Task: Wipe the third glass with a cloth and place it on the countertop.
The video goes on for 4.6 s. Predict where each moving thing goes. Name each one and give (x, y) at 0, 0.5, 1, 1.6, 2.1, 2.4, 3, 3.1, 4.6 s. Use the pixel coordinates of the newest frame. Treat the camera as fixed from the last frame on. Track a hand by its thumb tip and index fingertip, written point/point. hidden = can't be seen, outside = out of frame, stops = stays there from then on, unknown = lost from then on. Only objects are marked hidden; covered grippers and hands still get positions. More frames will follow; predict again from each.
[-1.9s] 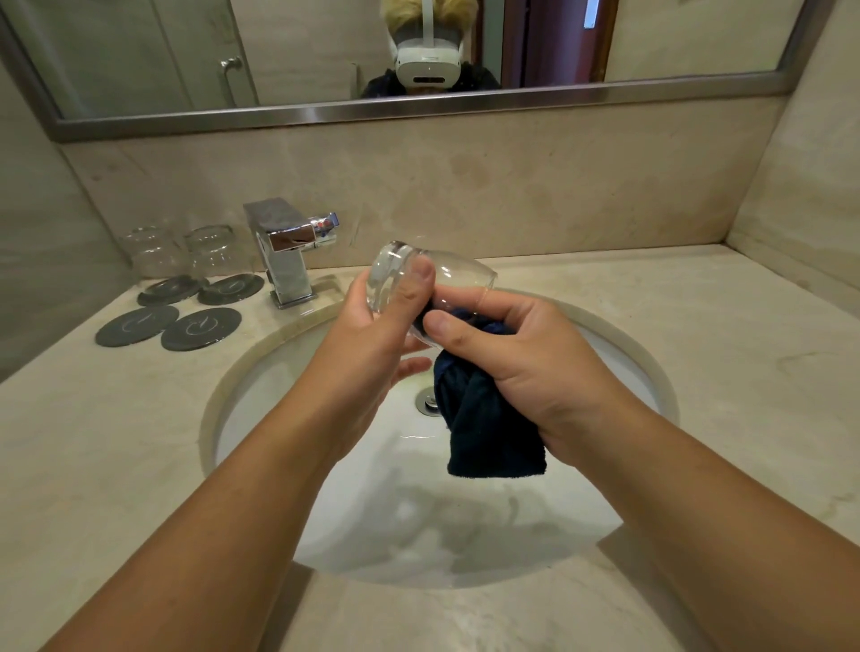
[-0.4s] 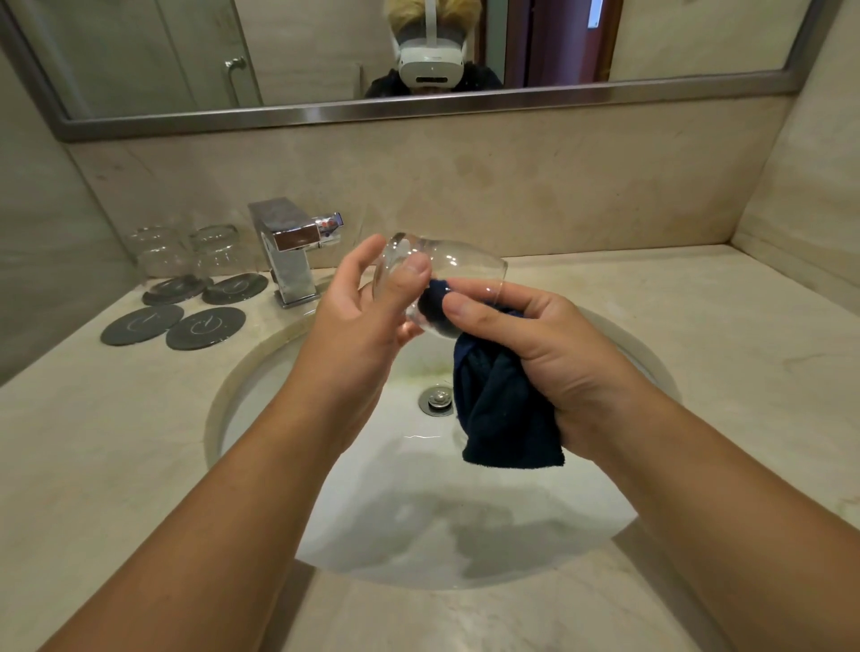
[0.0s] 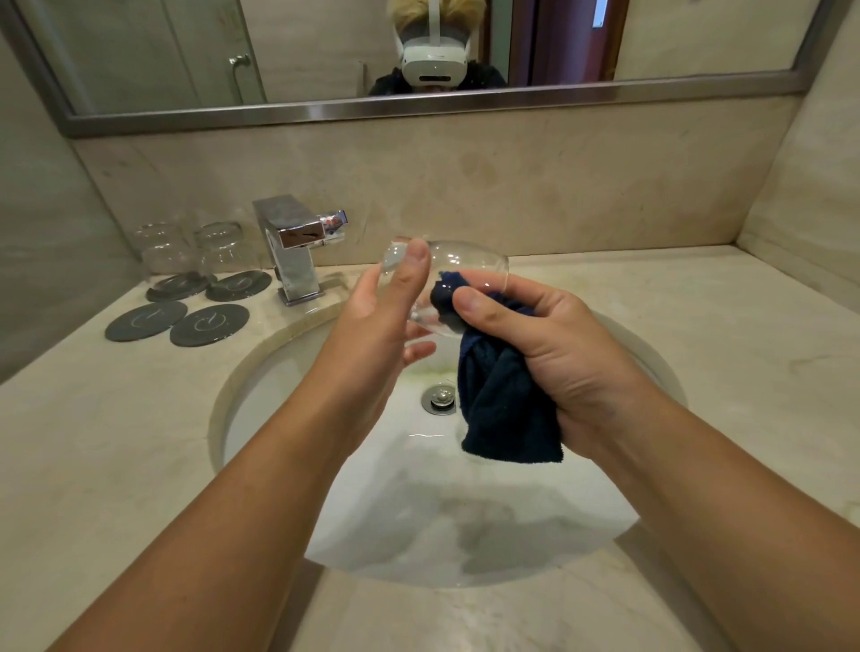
clear drinking glass: (449, 284) (451, 289) (447, 293) (444, 302) (452, 309) (454, 300) (471, 279) (471, 277) (433, 294)
dark blue cloth: (504, 384) (511, 382) (511, 380) (513, 365) (522, 337) (518, 349) (524, 341) (526, 342) (537, 366)
left hand: (429, 246)/(425, 255) (439, 259)/(415, 256) (434, 272)/(407, 256) (428, 265)/(442, 305) (445, 287)/(450, 310) (451, 284)/(447, 296) (447, 278)/(462, 276) (449, 276)/(463, 270) (436, 278)/(411, 278)
right hand: (465, 291)/(449, 276) (466, 296)/(447, 284) (464, 321)/(460, 295) (458, 306)/(473, 278) (524, 244)/(511, 248) (498, 270)/(493, 256) (519, 263)/(520, 246) (520, 260)/(520, 247) (518, 262)/(497, 279)

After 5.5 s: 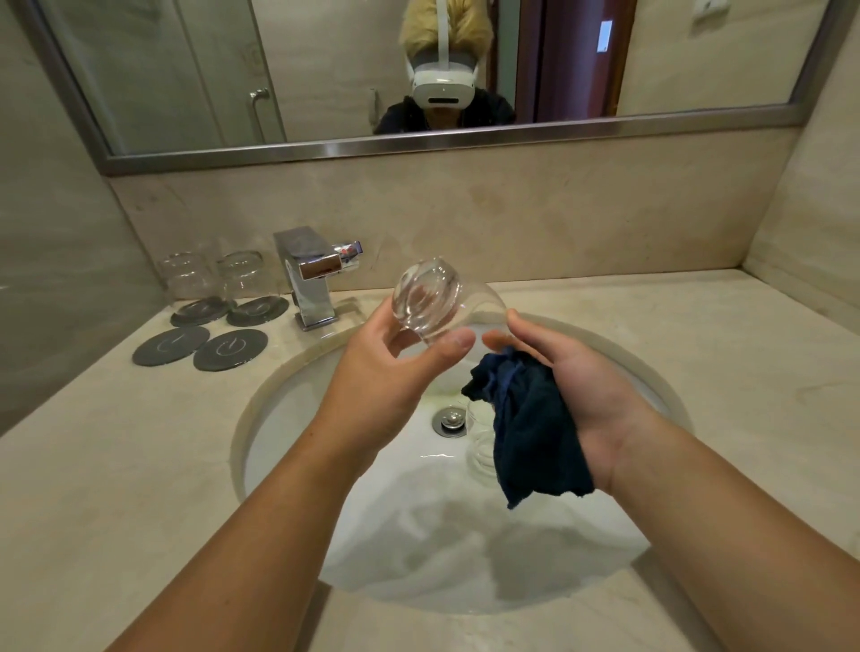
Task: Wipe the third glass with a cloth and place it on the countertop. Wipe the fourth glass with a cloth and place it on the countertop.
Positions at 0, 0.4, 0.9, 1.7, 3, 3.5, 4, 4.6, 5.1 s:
clear drinking glass: (449, 307) (417, 321) (213, 307) (150, 315) stops
clear drinking glass: (484, 438) (484, 438) (484, 438) (484, 438) (484, 438) (484, 438) (468, 390) (445, 377) (439, 360)
dark blue cloth: (531, 425) (515, 434) (347, 403) (284, 402) (525, 403) (545, 393) (536, 412) (511, 432) (504, 415)
left hand: (471, 338)/(448, 293) (439, 321)/(422, 316) (255, 314)/(230, 305) (175, 313)/(152, 309) (396, 407)/(378, 360) (522, 454)/(486, 378) (484, 363)/(436, 372) (470, 397)/(453, 374) (470, 393)/(440, 335)
right hand: (498, 311)/(469, 347) (470, 337)/(473, 314) (275, 309)/(267, 301) (243, 329)/(226, 339) (509, 320)/(493, 316) (558, 316)/(548, 305) (538, 339)/(532, 326) (468, 365)/(473, 333) (482, 326)/(472, 300)

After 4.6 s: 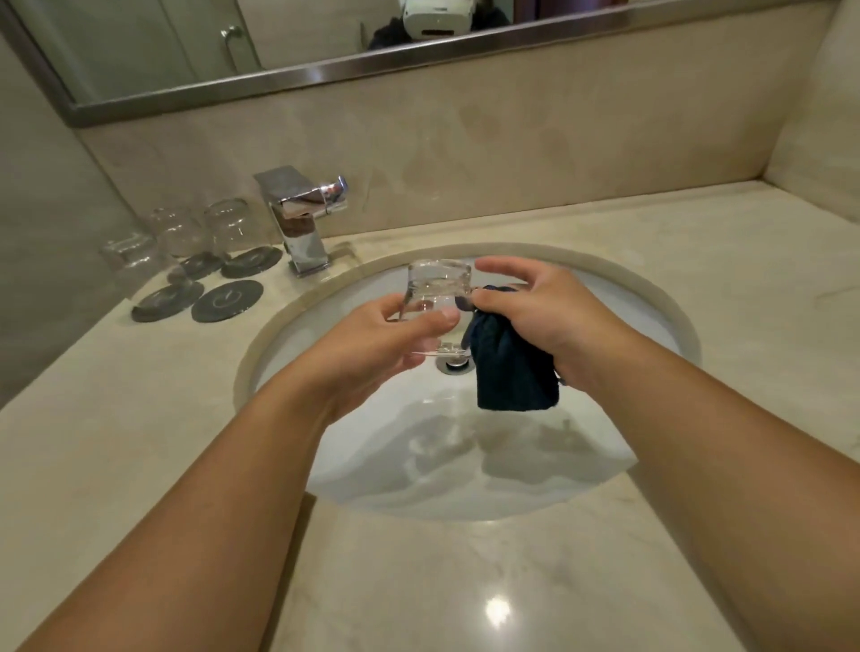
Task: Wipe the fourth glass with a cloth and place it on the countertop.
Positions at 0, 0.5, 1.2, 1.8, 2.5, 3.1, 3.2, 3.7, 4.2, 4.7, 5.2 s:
clear drinking glass: (438, 307) (430, 289) (413, 280) (439, 284) (430, 270) (436, 272) (426, 269) (426, 250) (417, 240) (431, 234) (437, 238)
dark blue cloth: (511, 360) (501, 342) (481, 355) (501, 287) (482, 287) (493, 292) (483, 293) (480, 286) (469, 288) (476, 288) (477, 292)
left hand: (464, 324)/(449, 306) (464, 321)/(431, 265) (450, 318)/(437, 263) (471, 334)/(454, 234) (471, 315)/(446, 230) (478, 315)/(450, 231) (468, 307)/(433, 230) (456, 271)/(457, 247) (440, 216)/(447, 231) (429, 225)/(428, 221) (427, 235)/(419, 223)
right hand: (463, 295)/(468, 263) (474, 251)/(464, 226) (448, 255)/(417, 216) (510, 245)/(472, 187) (470, 227)/(453, 203) (489, 225)/(456, 233) (478, 230)/(455, 207) (488, 215)/(456, 205) (466, 225)/(451, 174) (480, 212)/(464, 168) (488, 217)/(477, 175)

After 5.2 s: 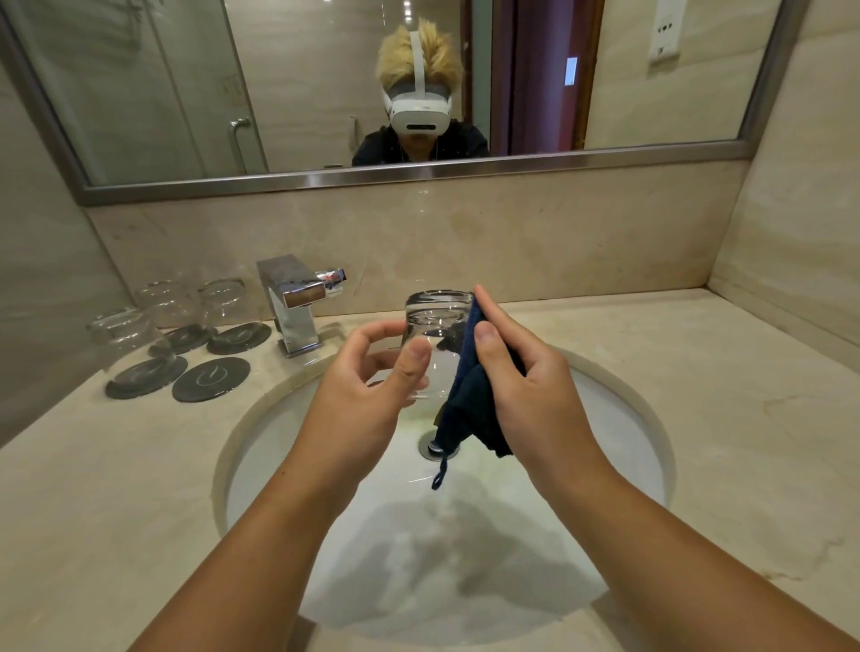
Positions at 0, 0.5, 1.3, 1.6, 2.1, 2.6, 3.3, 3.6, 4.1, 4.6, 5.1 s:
clear drinking glass: (437, 344) (443, 339) (444, 338) (453, 335) (452, 330) (440, 342) (444, 339) (451, 337) (443, 338) (447, 338) (450, 328)
dark blue cloth: (470, 393) (473, 393) (478, 388) (488, 386) (494, 383) (477, 385) (478, 387) (487, 382) (478, 385) (478, 385) (490, 382)
left hand: (430, 345)/(418, 325) (432, 339)/(426, 319) (447, 353)/(427, 319) (435, 339)/(427, 321) (422, 344)/(432, 337) (445, 348)/(421, 324) (450, 344)/(422, 327) (421, 340)/(436, 330) (437, 342)/(424, 327) (433, 344)/(423, 333) (418, 337)/(418, 332)
right hand: (482, 326)/(472, 287) (487, 321)/(480, 288) (489, 320)/(486, 283) (495, 315)/(479, 295) (493, 313)/(469, 300) (478, 326)/(481, 286) (487, 321)/(485, 288) (492, 317)/(476, 298) (485, 318)/(482, 285) (480, 322)/(486, 287) (491, 313)/(468, 305)

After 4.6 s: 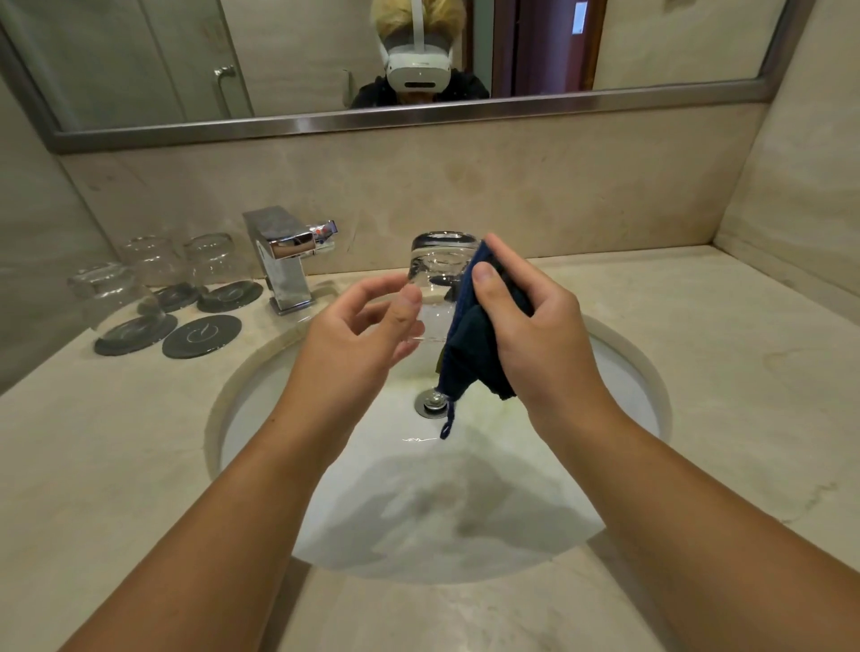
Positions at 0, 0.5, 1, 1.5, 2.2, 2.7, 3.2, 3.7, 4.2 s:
clear drinking glass: (441, 286) (443, 276) (439, 279) (439, 279) (437, 282) (441, 282) (446, 268) (434, 283) (442, 281)
dark blue cloth: (473, 336) (484, 332) (480, 334) (471, 332) (471, 331) (474, 331) (488, 323) (472, 326) (474, 329)
left hand: (425, 290)/(416, 282) (409, 280)/(410, 280) (422, 289)/(420, 288) (442, 281)/(416, 279) (449, 286)/(418, 281) (420, 282)/(406, 279) (405, 283)/(422, 283) (440, 284)/(426, 282) (407, 274)/(414, 275)
right hand: (475, 269)/(482, 233) (487, 259)/(463, 254) (480, 262)/(466, 250) (480, 266)/(484, 235) (479, 265)/(483, 237) (480, 262)/(482, 243) (490, 253)/(466, 250) (472, 266)/(479, 230) (479, 263)/(483, 238)

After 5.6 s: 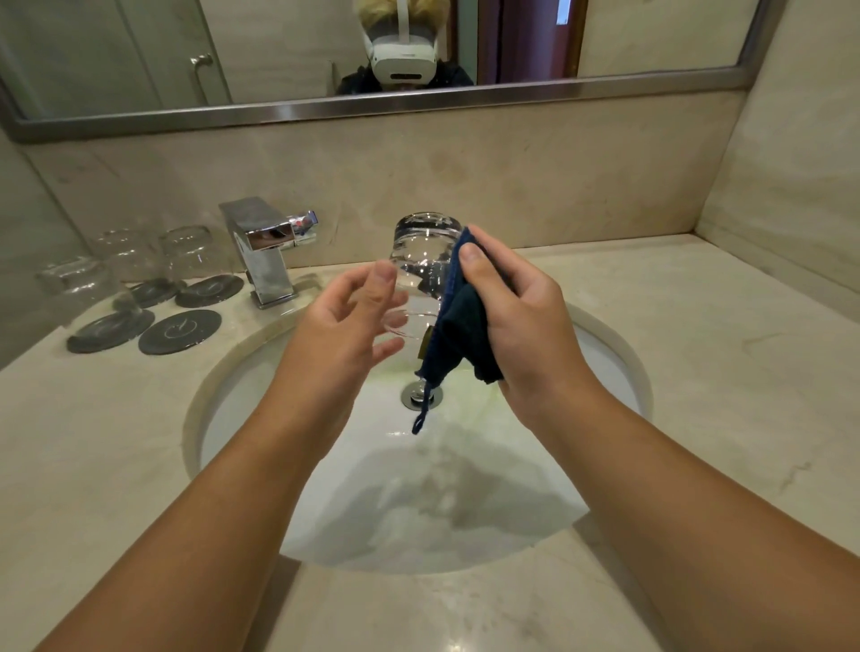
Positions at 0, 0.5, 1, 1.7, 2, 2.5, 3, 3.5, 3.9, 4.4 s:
clear drinking glass: (423, 272) (417, 274) (411, 288) (377, 284) (358, 278) (358, 269) (384, 266) (403, 264) (415, 261) (388, 286)
dark blue cloth: (460, 317) (470, 318) (457, 322) (477, 298) (457, 301) (421, 354) (417, 382) (428, 390) (440, 376) (427, 403)
left hand: (387, 263)/(400, 272) (390, 263)/(414, 282) (423, 283)/(430, 271) (364, 253)/(373, 272) (340, 246)/(353, 263) (344, 242)/(369, 262) (392, 244)/(362, 267) (384, 265)/(398, 279) (401, 268)/(425, 279) (376, 272)/(414, 297)
right hand: (461, 252)/(462, 231) (456, 249)/(444, 235) (447, 263)/(449, 229) (475, 250)/(467, 244) (451, 260)/(436, 250) (407, 318)/(385, 313) (401, 337)/(371, 282) (388, 343)/(374, 291) (396, 292)/(372, 284) (369, 344)/(353, 300)

